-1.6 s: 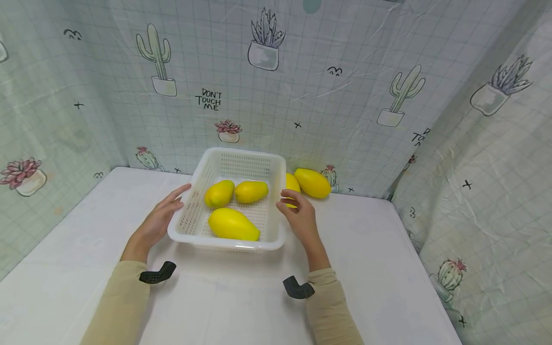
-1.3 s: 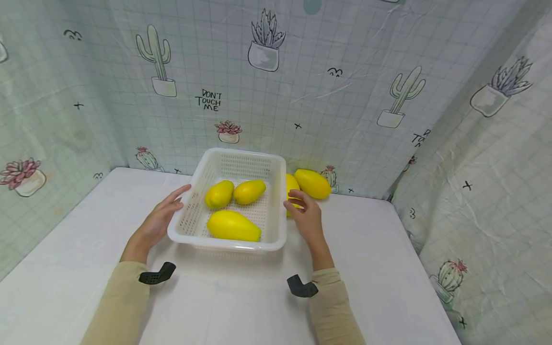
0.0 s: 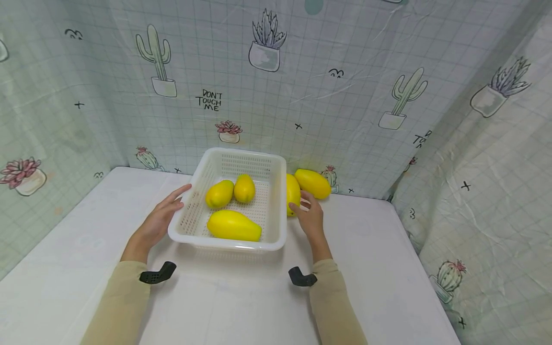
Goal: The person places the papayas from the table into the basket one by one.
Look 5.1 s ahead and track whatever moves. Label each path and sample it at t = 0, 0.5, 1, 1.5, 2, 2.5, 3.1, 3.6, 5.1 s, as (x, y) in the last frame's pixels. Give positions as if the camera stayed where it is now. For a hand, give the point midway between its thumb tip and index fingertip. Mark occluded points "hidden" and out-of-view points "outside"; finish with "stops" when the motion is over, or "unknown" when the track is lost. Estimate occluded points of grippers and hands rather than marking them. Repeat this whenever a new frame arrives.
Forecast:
large yellow papaya: (292, 194) (293, 196) (293, 196) (292, 195) (292, 196) (294, 197) (296, 199) (297, 200) (303, 197)
right hand: (294, 197) (293, 198) (293, 199) (292, 198) (294, 199) (299, 199) (303, 200) (305, 200) (313, 198)

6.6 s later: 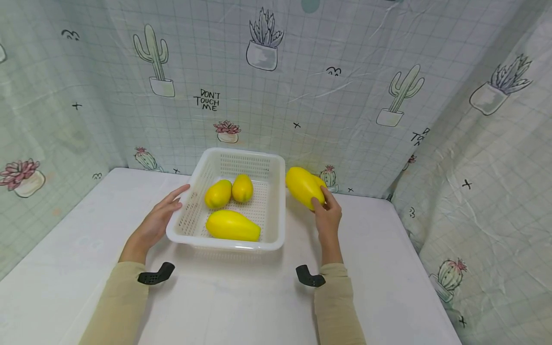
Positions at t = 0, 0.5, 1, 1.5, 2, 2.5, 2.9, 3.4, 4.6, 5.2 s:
large yellow papaya: (305, 189) (304, 188) (303, 187) (300, 185) (297, 183) (293, 182) (291, 181) (289, 180) (284, 177) (274, 178)
right hand: (316, 191) (315, 190) (314, 189) (310, 188) (306, 187) (304, 187) (301, 187) (300, 188) (293, 185) (289, 183)

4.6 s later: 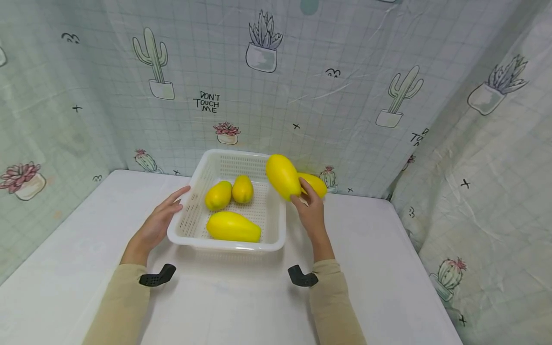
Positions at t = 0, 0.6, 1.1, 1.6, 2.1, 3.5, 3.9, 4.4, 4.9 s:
large yellow papaya: (284, 178) (274, 179) (253, 197) stops
right hand: (293, 185) (289, 184) (292, 185) (298, 186) (302, 186) (316, 189) stops

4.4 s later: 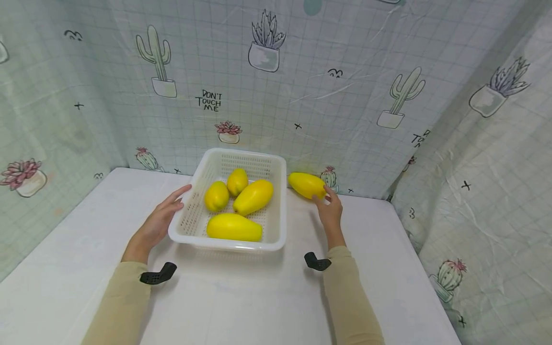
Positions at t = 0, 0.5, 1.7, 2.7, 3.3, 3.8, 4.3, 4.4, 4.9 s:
right hand: (318, 190) (319, 188) (317, 186) (305, 189) stops

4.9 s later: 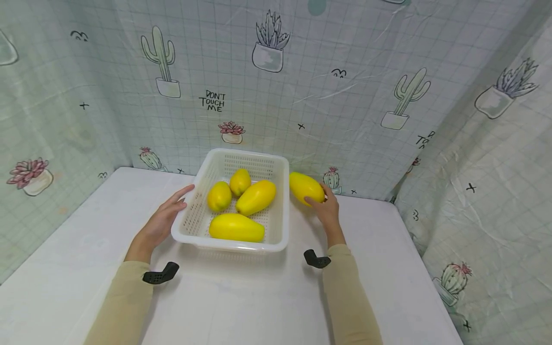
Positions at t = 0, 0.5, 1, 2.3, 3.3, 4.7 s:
large yellow papaya: (306, 189) (309, 189) (311, 188) (307, 186) (297, 187) (290, 188)
right hand: (312, 190) (315, 191) (317, 190) (315, 188) (304, 189) (300, 188)

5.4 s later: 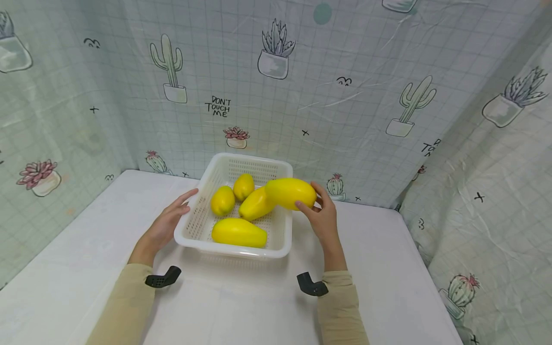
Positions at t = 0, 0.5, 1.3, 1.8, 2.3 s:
large yellow papaya: (291, 194) (286, 196) (257, 227) stops

